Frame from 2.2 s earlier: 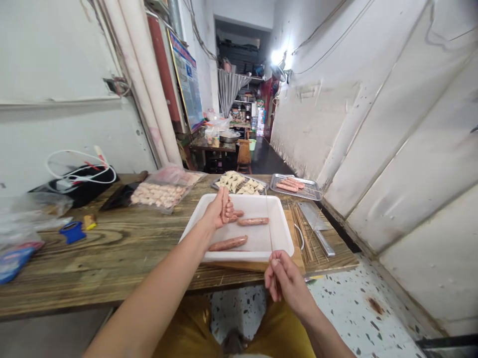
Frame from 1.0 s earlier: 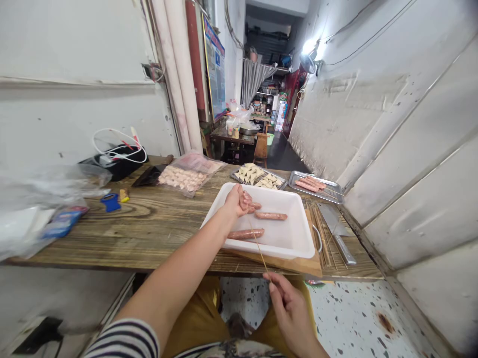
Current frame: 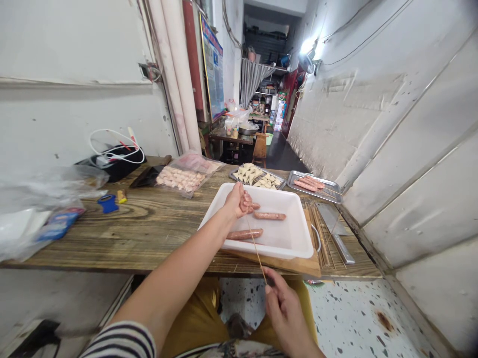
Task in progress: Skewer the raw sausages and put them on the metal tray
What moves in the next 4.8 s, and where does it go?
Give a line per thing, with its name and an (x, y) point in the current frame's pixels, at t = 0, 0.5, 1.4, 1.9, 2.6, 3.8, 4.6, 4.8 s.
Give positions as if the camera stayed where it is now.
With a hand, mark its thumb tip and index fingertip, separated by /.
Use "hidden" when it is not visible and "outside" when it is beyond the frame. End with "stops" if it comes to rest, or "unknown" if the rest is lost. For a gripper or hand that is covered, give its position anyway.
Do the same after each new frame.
thin bamboo skewer: (257, 252) (257, 254) (253, 253) (251, 254) (251, 254) (251, 261) (250, 257) (250, 257)
right hand: (266, 283)/(259, 270) (260, 262)/(250, 261) (253, 256)/(243, 258) (251, 251)/(242, 254) (250, 246)/(242, 250) (247, 237)/(242, 241) (246, 231)/(241, 238) (246, 230)/(242, 236)

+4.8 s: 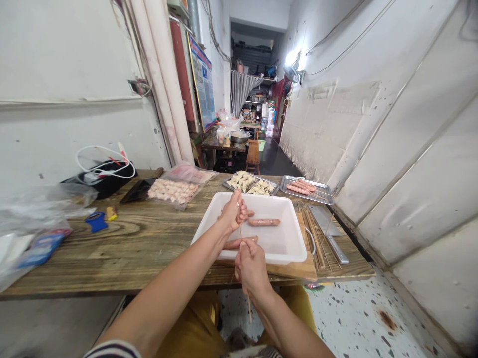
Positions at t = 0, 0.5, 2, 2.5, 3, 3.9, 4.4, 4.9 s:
thin bamboo skewer: (244, 266) (244, 265) (241, 256) (242, 251) (254, 233) (251, 237) (252, 241) (252, 254)
left hand: (238, 187)/(243, 202) (237, 187)/(244, 202) (240, 189)/(245, 203) (242, 188)/(245, 204) (243, 191)/(251, 191) (236, 184)/(244, 186) (238, 185)/(245, 187) (243, 186)/(248, 192)
right hand: (240, 238)/(236, 245) (238, 235)/(235, 242) (240, 232)/(236, 233) (239, 226)/(237, 232) (249, 220)/(246, 225) (250, 226)/(240, 227) (248, 230)/(240, 233) (246, 233)/(237, 236)

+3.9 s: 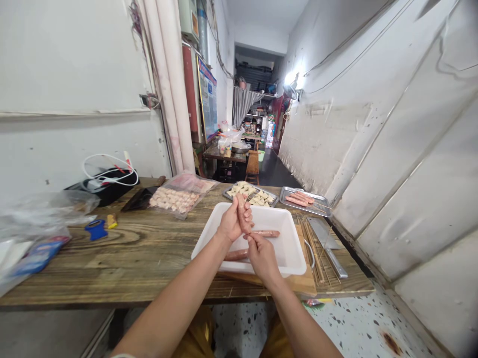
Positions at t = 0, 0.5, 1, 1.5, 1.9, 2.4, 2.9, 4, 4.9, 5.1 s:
thin bamboo skewer: (251, 249) (252, 252) (252, 266) (248, 270) (247, 273) (245, 255) (244, 254) (246, 253) (246, 255) (246, 257)
right hand: (250, 237)/(241, 238) (248, 241)/(240, 244) (246, 244)/(238, 247) (247, 243)/(237, 247) (244, 241)/(235, 246) (246, 250)/(237, 261) (244, 255)/(235, 264) (245, 247)/(238, 259) (245, 254)/(237, 265) (246, 256)/(238, 266)

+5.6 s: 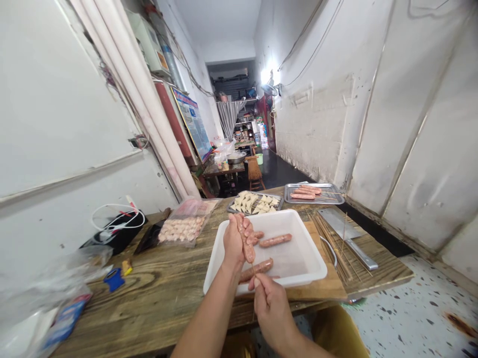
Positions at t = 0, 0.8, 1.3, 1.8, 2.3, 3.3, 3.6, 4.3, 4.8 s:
raw pink sausage: (246, 241) (244, 239) (244, 237) (246, 237) (247, 238) (244, 231) (243, 229) (244, 220) (246, 219)
thin bamboo skewer: (256, 279) (253, 276) (253, 274) (254, 273) (255, 273) (262, 260) (266, 260) (265, 252) (268, 250)
right hand: (256, 279)/(251, 295) (250, 276)/(246, 292) (250, 273)/(245, 289) (251, 268)/(244, 284) (251, 264)/(246, 280) (264, 261)/(262, 269) (267, 259)/(266, 267) (265, 249)/(262, 258) (268, 245)/(264, 255)

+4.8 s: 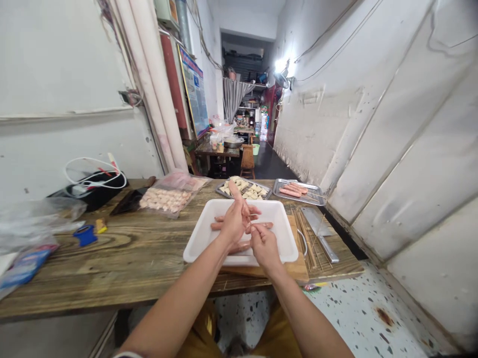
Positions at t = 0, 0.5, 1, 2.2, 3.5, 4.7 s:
raw pink sausage: (238, 198) (301, 189) (297, 185) (294, 188) stops
thin bamboo skewer: (252, 229) (315, 199) (311, 189) (315, 194) hidden hidden
raw pink sausage: (238, 247) (238, 247) (236, 248) (238, 247) (237, 210) (232, 211)
thin bamboo skewer: hidden hidden hidden hidden (258, 253) (248, 254)
left hand: (241, 194)/(248, 209) (241, 240)/(242, 238) (244, 259)/(246, 246) (235, 252)/(234, 251) (238, 196)/(243, 200) (232, 197)/(231, 205)
right hand: (252, 226)/(247, 234) (314, 202)/(315, 205) (307, 195)/(309, 192) (310, 231)/(316, 230) (268, 276)/(261, 271) (254, 271)/(245, 264)

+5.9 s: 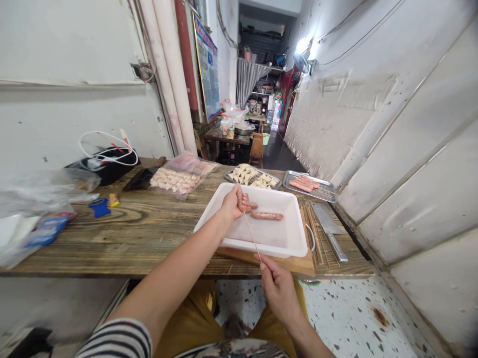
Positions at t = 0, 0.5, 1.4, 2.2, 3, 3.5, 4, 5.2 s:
raw pink sausage: (240, 199) (241, 199) (242, 198) (244, 197) (249, 195) (252, 193) (251, 197) (253, 199)
thin bamboo skewer: (255, 246) (255, 250) (252, 249) (249, 245) (247, 253) (256, 242) (253, 242) (251, 254)
right hand: (261, 263)/(252, 256) (255, 257)/(247, 254) (253, 251)/(243, 252) (249, 246)/(239, 251) (248, 236)/(239, 243) (257, 242)/(248, 248) (254, 243)/(245, 249) (254, 231)/(245, 238)

